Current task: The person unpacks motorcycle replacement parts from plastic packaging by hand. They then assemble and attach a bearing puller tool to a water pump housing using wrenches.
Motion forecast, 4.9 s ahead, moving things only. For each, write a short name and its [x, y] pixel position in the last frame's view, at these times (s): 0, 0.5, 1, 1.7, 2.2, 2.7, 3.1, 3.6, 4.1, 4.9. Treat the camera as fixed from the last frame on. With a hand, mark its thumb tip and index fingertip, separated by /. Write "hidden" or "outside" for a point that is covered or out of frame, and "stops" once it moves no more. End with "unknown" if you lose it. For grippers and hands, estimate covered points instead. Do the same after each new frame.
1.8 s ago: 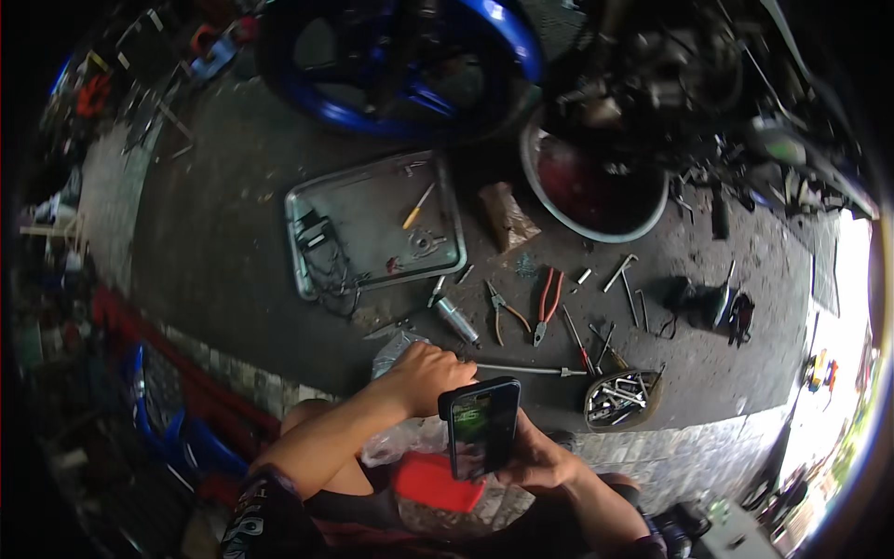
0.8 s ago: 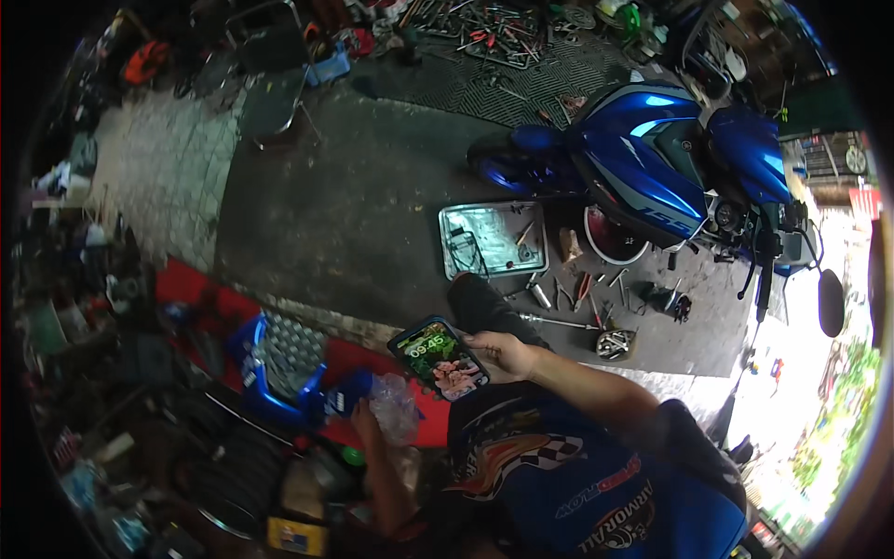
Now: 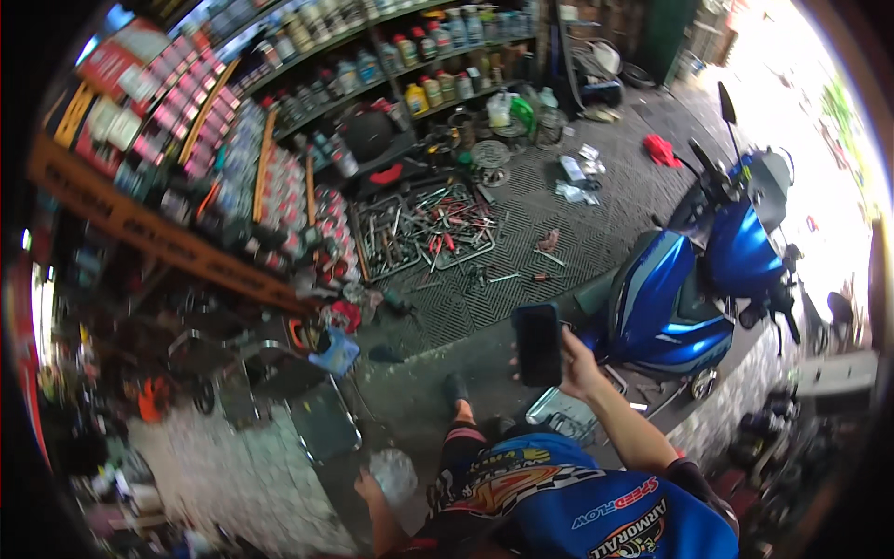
black smartphone: [538, 345] [589, 279] [609, 165] [561, 49] hidden hidden hidden hidden hidden hidden
large clear plastic bag: [393, 475] [434, 240] [433, 233] [540, 149] [540, 138] [542, 134] [568, 150] [563, 171] [554, 163] [555, 148]
left hand: [360, 467]/[367, 467] [426, 204]/[430, 215] [424, 203]/[420, 214] [527, 124]/[529, 132] [528, 124]/[537, 119] [530, 117]/[535, 120] [557, 120]/[552, 123] [553, 156]/[551, 159] [537, 145]/[537, 146] [543, 127]/[539, 137]
right hand: [565, 324]/[523, 332] [617, 281]/[591, 263] [642, 157]/[603, 153] [573, 38]/[559, 45] outside/[522, 4] [546, 21]/[543, 28] [581, 149]/[583, 156] [583, 168]/[586, 183] [569, 162]/[569, 165] [575, 191]/[571, 172]

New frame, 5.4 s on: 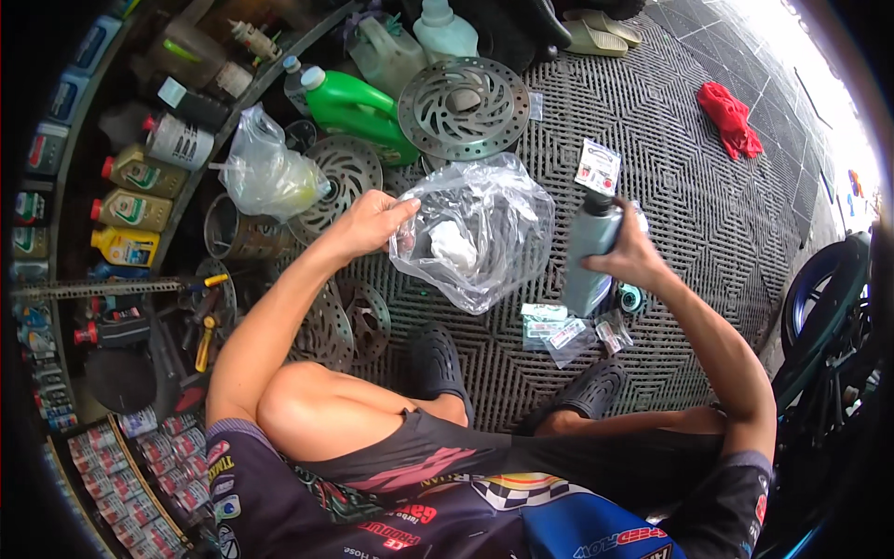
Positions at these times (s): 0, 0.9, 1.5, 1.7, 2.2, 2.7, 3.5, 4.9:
grey oil bottle with black cap: [591, 254] [471, 233] stops
small clear bearing packet: [613, 331] [613, 331] [606, 335] [608, 333] [593, 322] [588, 323] [594, 330] [593, 335]
left hand: [421, 204]/[413, 237] [428, 206]/[418, 220] [531, 344]/[542, 319] [545, 339]/[558, 304] [572, 296]/[565, 301] [586, 309]/[583, 308] [592, 323]/[588, 321] [567, 314]/[564, 311]
right hand: [591, 265]/[614, 199] [518, 257]/[517, 229] [606, 346]/[621, 341] [604, 345]/[612, 341] [610, 332]/[610, 327] [601, 338]/[601, 332] [602, 332]/[600, 324] [605, 338]/[607, 333]

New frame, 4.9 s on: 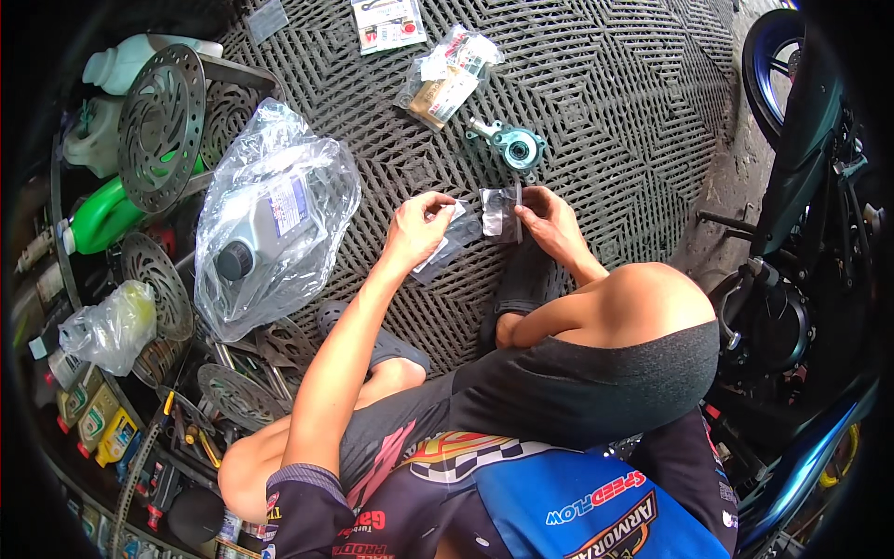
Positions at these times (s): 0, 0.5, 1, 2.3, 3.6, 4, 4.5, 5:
metal water pump housing: [514, 147] [514, 147] [514, 147] [575, 152] [521, 138] [521, 138] [521, 138] [509, 138]
packet with brown card: [439, 94] [439, 94] [439, 94] [439, 94] [439, 94] [432, 81] [406, 123] [399, 121]
left hand: [451, 209]/[450, 203] [446, 205]/[433, 158] [436, 223]/[425, 166] [434, 216]/[424, 159] [433, 181]/[413, 142] [427, 110]/[419, 91] [395, 138]/[398, 134] [407, 183]/[402, 177]
right hand: [519, 206]/[522, 195] [531, 121]/[528, 106] [469, 90]/[425, 61] [612, 155]/[534, 147] [525, 202]/[522, 190] [515, 215]/[512, 208] [525, 197]/[526, 187] [516, 165]/[537, 113]

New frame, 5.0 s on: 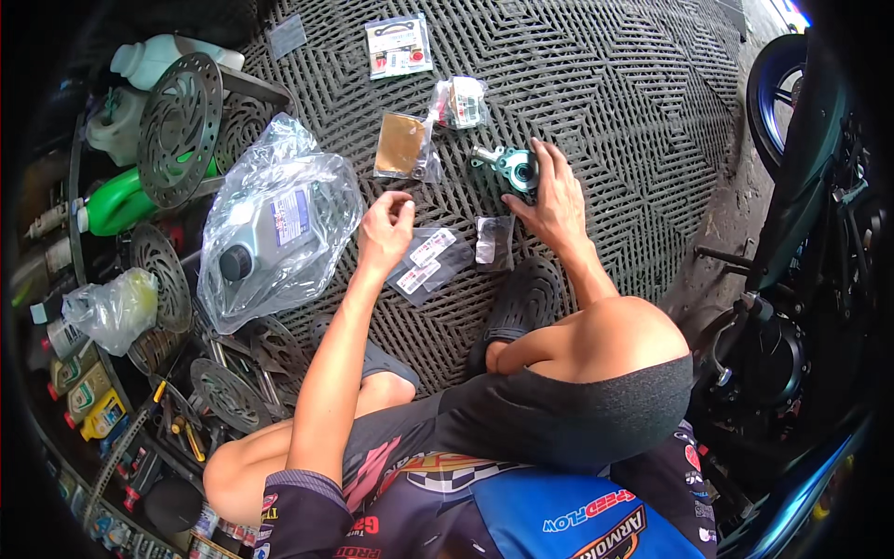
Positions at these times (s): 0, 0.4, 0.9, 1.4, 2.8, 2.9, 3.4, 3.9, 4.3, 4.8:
metal water pump housing: [514, 168] [560, 172] [573, 196] [562, 204] [558, 205] [558, 205] [558, 205] [558, 205] [558, 205] [566, 201]
clear packets with white labels: [426, 261] [426, 261] [425, 270] [438, 276] [358, 264] [346, 266] [383, 268] [395, 251] [440, 274] [447, 268]
white seal kit packet: [398, 46] [398, 46] [398, 46] [398, 46] [398, 46] [398, 46] [406, 56] [416, 108] [462, 248] [459, 229]
left hand: [414, 204]/[410, 198] [425, 229]/[416, 215] [411, 248]/[404, 234] [423, 266]/[416, 254] [340, 282]/[352, 239] [330, 286]/[344, 238] [370, 267]/[379, 230] [374, 249]/[403, 216] [439, 271]/[439, 248] [444, 267]/[442, 244]
right hand: [520, 194]/[544, 144] [578, 170]/[537, 166] [572, 200]/[560, 195] [523, 229]/[534, 189] [381, 246]/[358, 217] [370, 203]/[361, 170] [442, 79]/[434, 70] [473, 118]/[457, 113] [501, 290]/[487, 279] [564, 223]/[576, 177]

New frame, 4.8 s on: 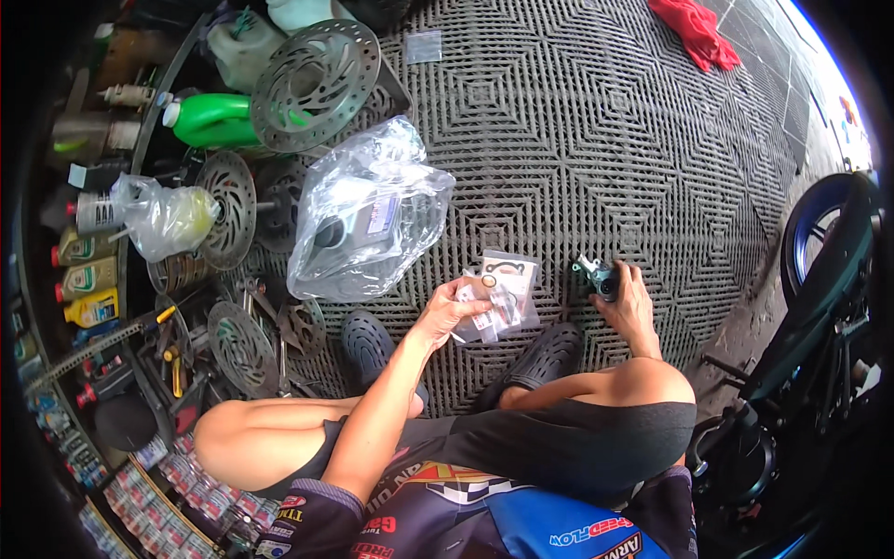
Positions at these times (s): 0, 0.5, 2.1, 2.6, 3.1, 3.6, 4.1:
metal water pump housing: [601, 279] [633, 168] [540, 181] [375, 351] [376, 332] hidden hidden
clear packets with white labels: [486, 307] [556, 235] [566, 284] stops
white seal kit packet: [508, 277] [569, 218] hidden hidden hidden hidden hidden
left hand: [484, 306]/[487, 286] [571, 245]/[554, 225] [399, 471]/[396, 461] [373, 439]/[379, 437] [360, 452]/[362, 450] [382, 464]/[384, 462] [377, 495]/[373, 495]
right hand: [594, 298]/[615, 260] [638, 187]/[653, 170] [592, 180]/[541, 174] [410, 339]/[381, 320] [418, 322]/[382, 288] [422, 282]/[397, 259] [390, 293]/[391, 280]

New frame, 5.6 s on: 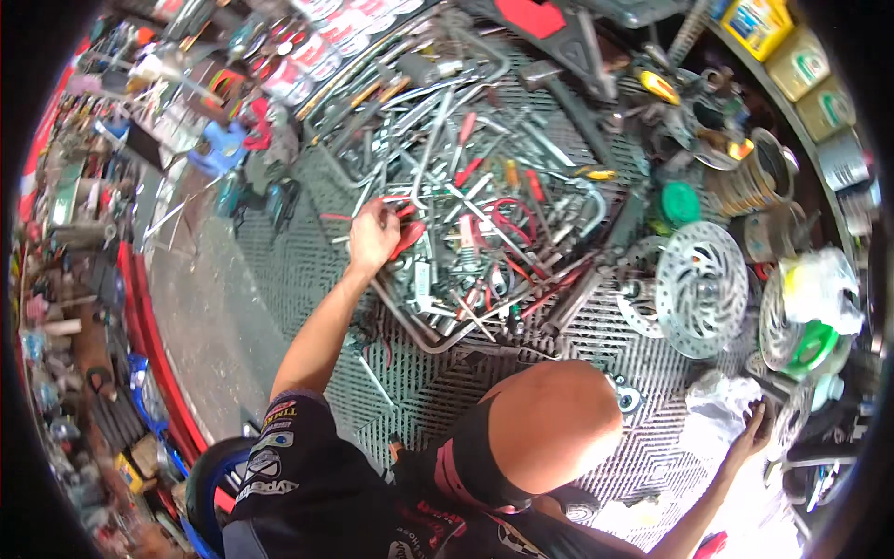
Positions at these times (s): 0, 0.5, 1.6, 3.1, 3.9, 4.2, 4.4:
drink cup in plastic bag with straw: [819, 291] [817, 282] [712, 489] [673, 515] [700, 508] [709, 515] [714, 515]
left hand: [399, 221]/[394, 216] [401, 220]/[397, 217] [421, 236]/[419, 243] [390, 229]/[388, 245] [444, 288]/[430, 296] [492, 366]/[489, 361] [507, 414]/[507, 393]
right hand: [763, 409]/[765, 398] [797, 321]/[829, 334] [654, 521]/[692, 493] [636, 547]/[626, 538] [646, 556]/[652, 538] outside/[652, 558] outside

